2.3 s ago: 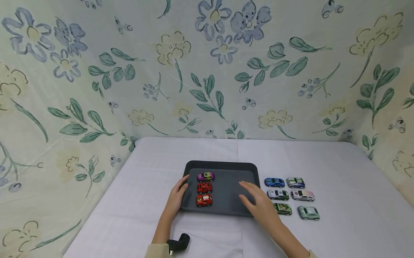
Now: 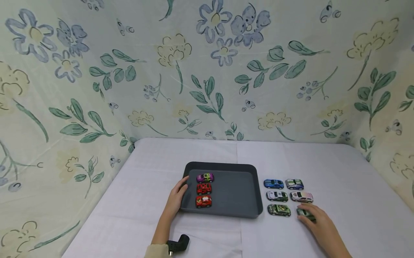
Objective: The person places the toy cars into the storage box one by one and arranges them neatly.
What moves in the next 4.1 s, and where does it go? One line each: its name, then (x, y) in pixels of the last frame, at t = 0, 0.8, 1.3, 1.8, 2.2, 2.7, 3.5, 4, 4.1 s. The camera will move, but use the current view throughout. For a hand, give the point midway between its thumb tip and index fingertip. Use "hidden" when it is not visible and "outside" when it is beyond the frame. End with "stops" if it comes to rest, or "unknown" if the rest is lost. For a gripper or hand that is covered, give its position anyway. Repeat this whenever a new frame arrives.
mint green toy car: (307, 214) (312, 213) (307, 207) (287, 201) (266, 198) (235, 198) (225, 202) stops
right hand: (301, 212) (314, 214) (309, 211) (289, 205) (267, 201) (236, 200) (224, 204) stops

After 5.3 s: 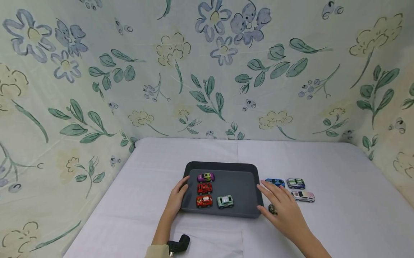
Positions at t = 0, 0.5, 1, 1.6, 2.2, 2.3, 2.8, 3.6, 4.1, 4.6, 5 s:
white and pink toy car: (303, 196) (303, 196) (303, 196) (302, 197) (302, 196) (302, 194) (293, 192) (244, 185) (224, 184) stops
right hand: (262, 197) (285, 194) (302, 189) (302, 199) (305, 197) (305, 197) (297, 195) (246, 188) (224, 186) (223, 188) (223, 184)

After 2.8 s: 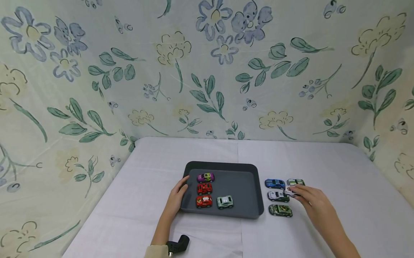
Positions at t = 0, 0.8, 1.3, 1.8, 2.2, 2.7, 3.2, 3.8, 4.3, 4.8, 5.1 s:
white and pink toy car: (294, 192) (245, 185) (224, 184) stops
right hand: (298, 196) (246, 188) (224, 186) (223, 188) (223, 184) (235, 181) (263, 180) (288, 179) (294, 179) (292, 182) (295, 183)

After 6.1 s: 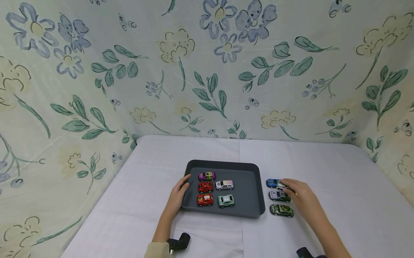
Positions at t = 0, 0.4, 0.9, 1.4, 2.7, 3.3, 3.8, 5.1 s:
white, green and blue striped toy car: (285, 186) (265, 186) (235, 182) (227, 172) (225, 175) stops
right hand: (285, 185) (266, 187) (235, 183) (226, 172) (227, 171) (240, 180) (256, 194) (285, 213)

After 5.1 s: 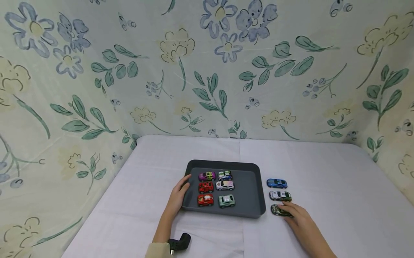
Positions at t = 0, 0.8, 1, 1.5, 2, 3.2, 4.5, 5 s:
green camouflage toy car: (281, 210) (276, 203) (268, 199) (248, 200) (248, 203) stops
white and green toy car with dark windows: (280, 196) (280, 196) (280, 196) (280, 196) (280, 196) (280, 196) (278, 189) (255, 181)
right hand: (285, 213) (282, 206) (274, 202) (253, 201) (252, 204) (282, 192) (282, 193) (259, 184)

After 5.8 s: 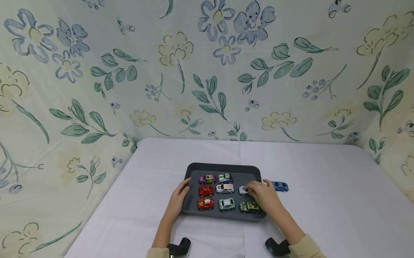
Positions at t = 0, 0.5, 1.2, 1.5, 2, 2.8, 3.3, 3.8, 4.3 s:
blue toy car: (279, 186) (279, 186) (279, 186) (279, 186) (276, 187) (275, 184) (254, 173) (244, 179) (244, 180)
right hand: (250, 192) (253, 186) (288, 187) (285, 188) (282, 189) (279, 183) (258, 175) (247, 178) (246, 180)

